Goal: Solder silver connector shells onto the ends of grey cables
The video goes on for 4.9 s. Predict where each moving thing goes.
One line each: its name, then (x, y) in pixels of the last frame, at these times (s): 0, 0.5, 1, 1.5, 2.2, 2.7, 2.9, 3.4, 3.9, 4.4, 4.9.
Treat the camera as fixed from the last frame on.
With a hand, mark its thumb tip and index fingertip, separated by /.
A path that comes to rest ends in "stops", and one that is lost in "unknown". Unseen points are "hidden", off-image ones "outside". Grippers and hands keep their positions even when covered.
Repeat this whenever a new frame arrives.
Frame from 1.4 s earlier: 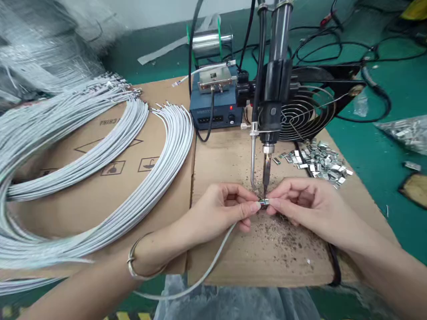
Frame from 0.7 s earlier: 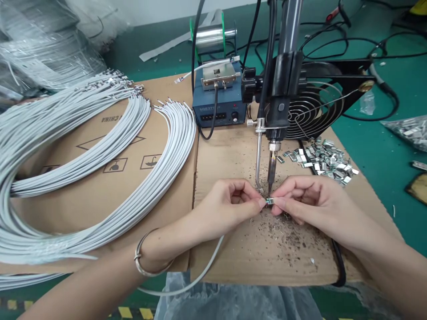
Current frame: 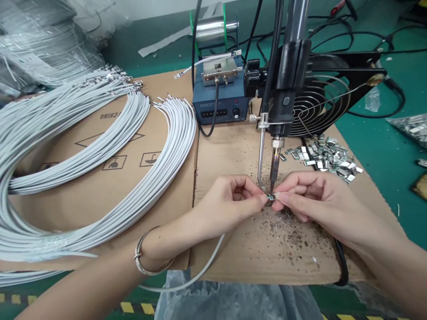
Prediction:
grey cable: (206, 268) (205, 268) (205, 268) (204, 270) (206, 272) (203, 272) (202, 273) (201, 274) (203, 272) (205, 277) (286, 264)
silver connector shell: (272, 197) (273, 197) (273, 197) (272, 196) (272, 201) (271, 198) (272, 198) (273, 198) (272, 198) (277, 205) (309, 256)
left hand: (275, 205)/(262, 204) (277, 205)/(263, 203) (273, 203)/(263, 203) (273, 201)/(262, 205) (265, 208)/(271, 209) (259, 204)/(269, 205) (259, 204)/(268, 205) (259, 204)/(269, 202) (259, 204)/(270, 205) (264, 212)/(277, 213) (300, 282)/(288, 278)
right hand: (274, 195)/(275, 200) (274, 195)/(276, 200) (271, 196)/(274, 200) (272, 199)/(275, 200) (270, 205)/(275, 206) (272, 202)/(274, 202) (273, 200)/(273, 200) (274, 201)/(276, 203) (273, 197)/(273, 199) (277, 212)/(281, 212) (305, 246)/(305, 251)

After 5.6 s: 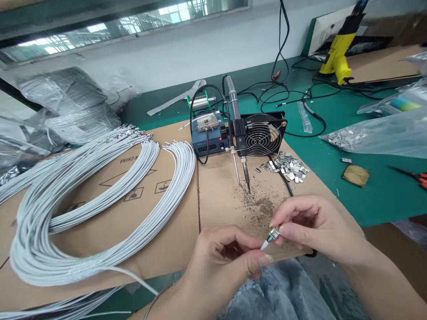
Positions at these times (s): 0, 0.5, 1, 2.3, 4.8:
grey cable: (265, 245) (263, 245) (262, 242) (243, 241) hidden
left hand: (273, 257)/(265, 258) (268, 254)/(263, 257) (266, 249)/(264, 253) (261, 240)/(257, 246) unknown
right hand: (273, 229)/(272, 229) (271, 228)/(274, 230) (270, 227)/(271, 227) (280, 238)/(271, 242) (349, 183)/(342, 179)

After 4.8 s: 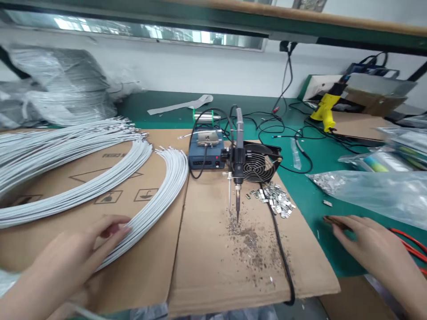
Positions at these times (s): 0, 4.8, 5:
right hand: (329, 227)/(323, 221) (230, 313)/outside outside

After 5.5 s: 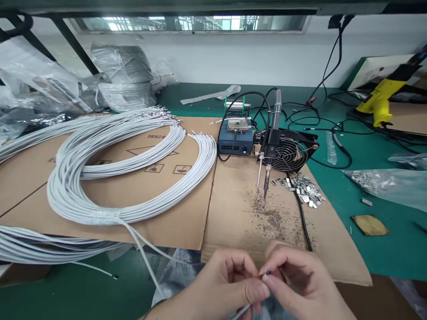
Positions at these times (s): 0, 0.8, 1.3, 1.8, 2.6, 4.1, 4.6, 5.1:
grey cable: (244, 309) (259, 254) (257, 250) (256, 250) (256, 255) (245, 287) (262, 263) (257, 254)
left hand: (273, 288)/(255, 292) (271, 262)/(251, 263) (263, 252)/(252, 262) (251, 251)/(252, 261) (259, 258)/(252, 270) (266, 259)/(259, 276) (267, 270)/(261, 278) (256, 257)/(254, 269)
right hand: (260, 275)/(262, 284) (270, 250)/(266, 253) (265, 246)/(259, 256) (264, 248)/(258, 256) (260, 252)/(264, 266) (260, 257)/(268, 262) (265, 268)/(265, 261) (260, 250)/(270, 266)

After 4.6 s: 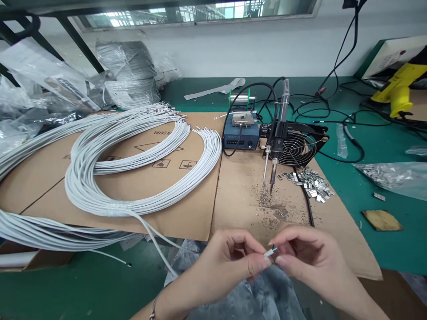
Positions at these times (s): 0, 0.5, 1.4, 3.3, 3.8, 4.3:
grey cable: (268, 254) (263, 246) (260, 246) (224, 239) (228, 233) (229, 231)
left hand: (274, 261)/(267, 268) (263, 248)/(261, 259) (258, 248)/(256, 257) (264, 202)/(259, 208) (267, 197)/(265, 201) (268, 196)/(266, 203)
right hand: (271, 258)/(271, 252) (267, 242)/(277, 257) (263, 242)/(266, 250) unknown

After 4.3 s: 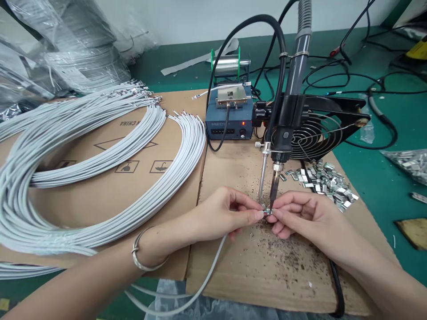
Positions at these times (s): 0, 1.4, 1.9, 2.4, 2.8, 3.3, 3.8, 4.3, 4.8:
right hand: (269, 211)/(270, 210) (270, 211)/(271, 210) (272, 210)/(274, 213) (269, 213)/(271, 212) (269, 215)/(272, 214) (268, 215)/(272, 216) (269, 214)/(273, 215) (271, 219)/(274, 218) (271, 215)/(275, 216)

